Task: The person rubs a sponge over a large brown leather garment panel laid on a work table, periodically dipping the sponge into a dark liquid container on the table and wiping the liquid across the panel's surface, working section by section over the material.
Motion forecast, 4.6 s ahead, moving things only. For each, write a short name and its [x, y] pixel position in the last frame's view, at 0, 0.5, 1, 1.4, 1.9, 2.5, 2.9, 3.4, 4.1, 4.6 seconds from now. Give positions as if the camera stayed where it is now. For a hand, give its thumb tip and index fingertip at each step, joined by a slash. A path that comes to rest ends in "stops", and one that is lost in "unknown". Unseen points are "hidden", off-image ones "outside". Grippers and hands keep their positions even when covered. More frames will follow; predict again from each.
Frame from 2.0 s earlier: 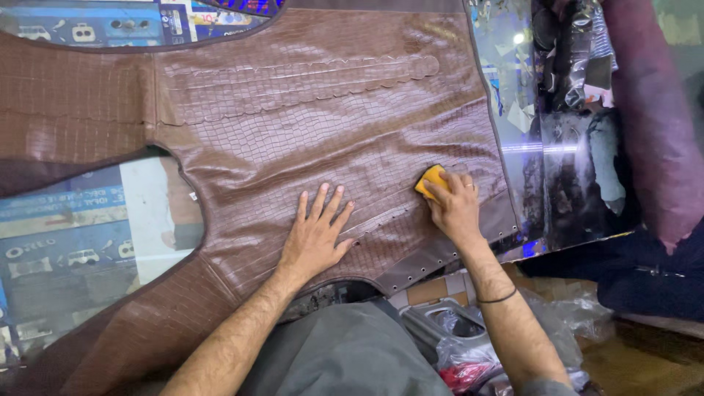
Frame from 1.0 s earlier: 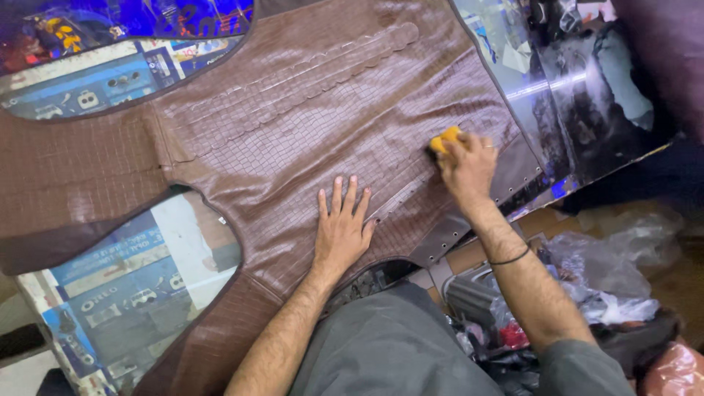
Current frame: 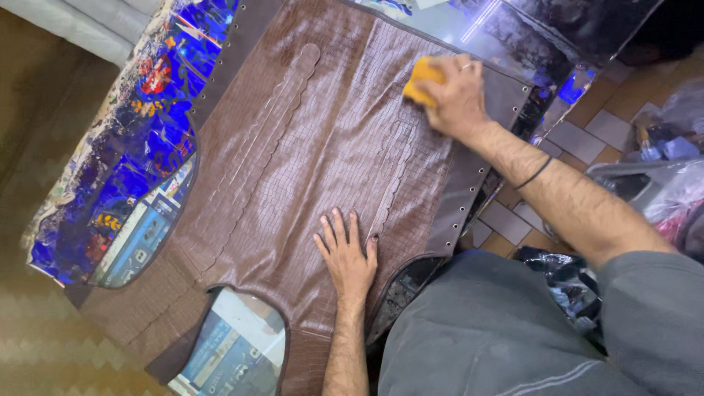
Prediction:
yellow sponge stained black: [425, 81] [396, 111] [508, 70] [498, 76] [496, 78] [497, 64] [500, 60] [501, 60] [512, 78] outside
left hand: [373, 239]/[351, 213] [364, 246]/[341, 219] [353, 215]/[340, 205] outside outside outside outside outside outside outside
right hand: [427, 101]/[424, 89] [406, 134]/[393, 123] [511, 72]/[511, 48] [505, 72]/[506, 49] [500, 76]/[502, 53] [501, 59]/[503, 36] [504, 52]/[508, 27] [504, 51]/[506, 27] [523, 75]/[517, 48] outside

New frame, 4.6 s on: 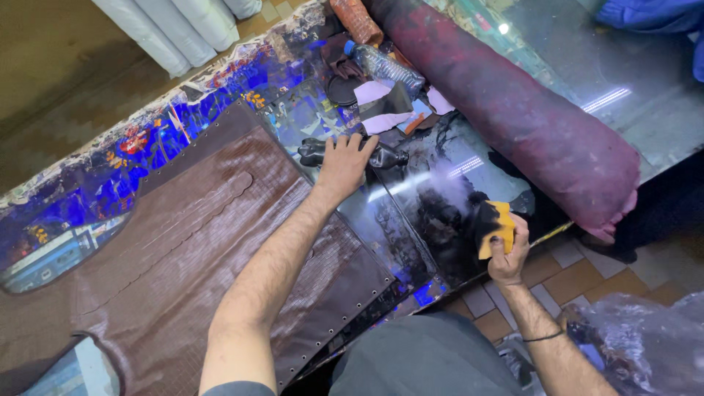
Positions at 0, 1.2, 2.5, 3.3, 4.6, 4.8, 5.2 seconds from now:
plastic bottle of black dye: [352, 155] [364, 137] [366, 128] [370, 131] [374, 129] [376, 127] [371, 124]
left hand: [357, 168]/[374, 134] [385, 145]/[398, 130] [390, 140]/[403, 123] [398, 145]/[409, 126] [402, 146]/[412, 127] [403, 148]/[413, 129] [401, 140]/[412, 122]

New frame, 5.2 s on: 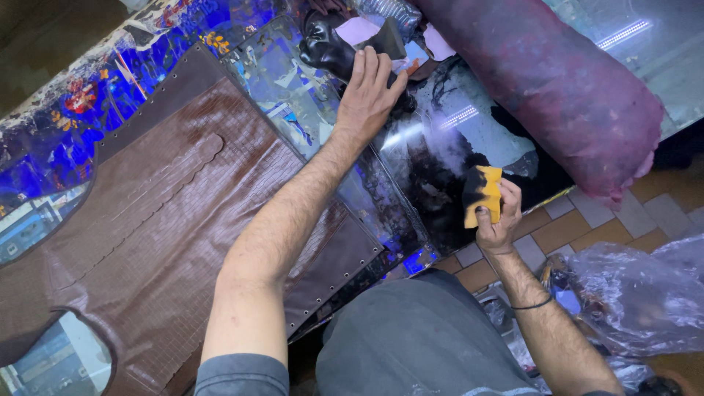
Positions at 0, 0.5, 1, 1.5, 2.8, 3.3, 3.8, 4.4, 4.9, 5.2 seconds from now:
yellow sponge stained black: [482, 196] [483, 195] [482, 196] [481, 195] [480, 197] [480, 196] [481, 196] [481, 140] [461, 141] [483, 171]
plastic bottle of black dye: [354, 69] [359, 64] [359, 65] [366, 75] [361, 61] [361, 62] [354, 83] [365, 100] [361, 87] [335, 39]
left hand: [389, 89]/[402, 67] [389, 85]/[408, 64] [389, 84]/[407, 64] [397, 97]/[409, 75] [397, 91]/[410, 66] [396, 87]/[410, 63] [376, 94]/[396, 69] [366, 116]/[391, 78] [370, 103]/[367, 54] [350, 26]/[316, 5]
right hand: [479, 206]/[496, 183] [479, 208]/[495, 184] [480, 207]/[496, 184] [478, 207]/[494, 183] [479, 207]/[496, 185] [478, 207]/[495, 184] [479, 207]/[496, 185] [489, 137]/[486, 123] [481, 123]/[457, 121] [505, 161]/[479, 154]

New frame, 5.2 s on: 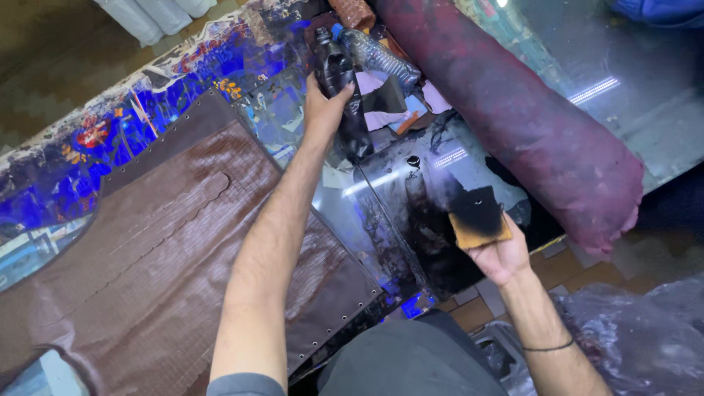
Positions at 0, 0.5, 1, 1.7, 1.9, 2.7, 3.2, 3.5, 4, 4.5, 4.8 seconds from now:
yellow sponge stained black: [479, 217] [482, 240] [465, 220] [447, 212] [463, 182] [448, 195] [470, 217] [476, 215] [458, 203] [476, 216] [469, 213]
plastic bottle of black dye: [341, 93] [357, 86] [355, 99] stops
brown leather garment panel: [165, 286] [165, 286] [165, 286] [165, 286] [165, 286] [165, 286] [165, 286] [165, 286] [165, 286] [178, 275] [180, 242]
left hand: [355, 82]/[325, 62] [382, 68]/[323, 56] [346, 228]/[328, 200] [327, 275]/[317, 257] [328, 274]/[317, 256] [329, 275]/[319, 259] [330, 275]/[319, 258] [332, 274]/[321, 256] [332, 270]/[324, 253] [282, 237]/[272, 208] [281, 218]/[268, 188]
right hand: [499, 208]/[474, 200] [511, 230]/[483, 219] [461, 226]/[463, 206] [453, 222]/[444, 208] [464, 211]/[459, 198] [470, 205]/[457, 198] [476, 220]/[460, 217] [480, 229]/[464, 224] [465, 209]/[467, 185] [461, 222]/[477, 216] [449, 213]/[458, 204]

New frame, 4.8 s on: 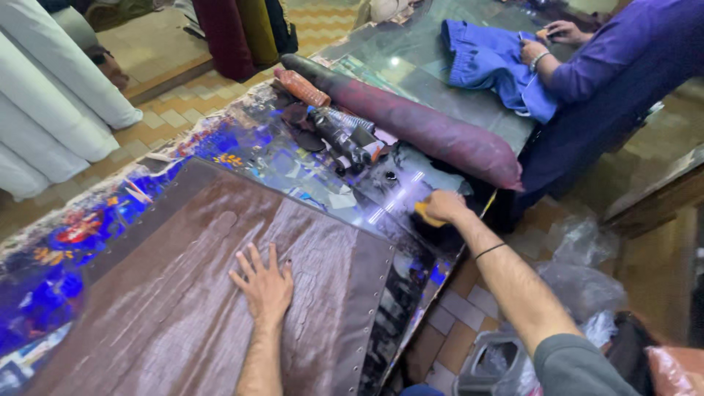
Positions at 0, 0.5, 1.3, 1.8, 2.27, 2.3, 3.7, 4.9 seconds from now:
yellow sponge stained black: [428, 212] [429, 219] [340, 258] [327, 279] [299, 325] [300, 321] [295, 358] outside
brown leather garment panel: [204, 308] [213, 316] [202, 354] stops
left hand: [288, 266]/[269, 243] [271, 239]/[251, 220] [283, 348]/[266, 318] [279, 362]/[258, 326] [291, 359]/[257, 320] [292, 359]/[256, 320] outside/[239, 372] outside
right hand: [416, 217]/[417, 212] [414, 227]/[419, 210] [358, 250]/[336, 239] [327, 282]/[320, 263] [311, 323]/[296, 310] [311, 322]/[295, 312] [307, 362]/[294, 351] outside

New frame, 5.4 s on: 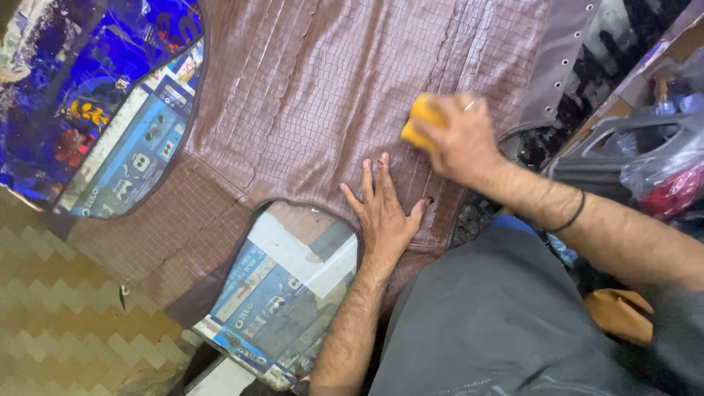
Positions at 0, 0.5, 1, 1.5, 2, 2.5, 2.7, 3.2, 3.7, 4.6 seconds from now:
yellow sponge stained black: [424, 122] [459, 159] [434, 151] [442, 170] [426, 193] [394, 216] [398, 203] [400, 208] [411, 210] [537, 22]
left hand: [425, 204]/[380, 160] [419, 219]/[388, 184] [423, 231]/[374, 197] [423, 228]/[376, 192] [410, 240]/[363, 205] [409, 239]/[359, 202] [412, 242]/[360, 202] [413, 244]/[364, 199] [410, 244]/[356, 210] [386, 281]/[348, 268]
right hand: [431, 149]/[416, 134] [460, 180]/[446, 165] [439, 182]/[421, 169] [445, 193]/[427, 182] [430, 215]/[411, 206] [410, 224]/[386, 218] [413, 229]/[391, 220] [416, 227]/[393, 219] [424, 214]/[404, 207] [546, 10]/outside

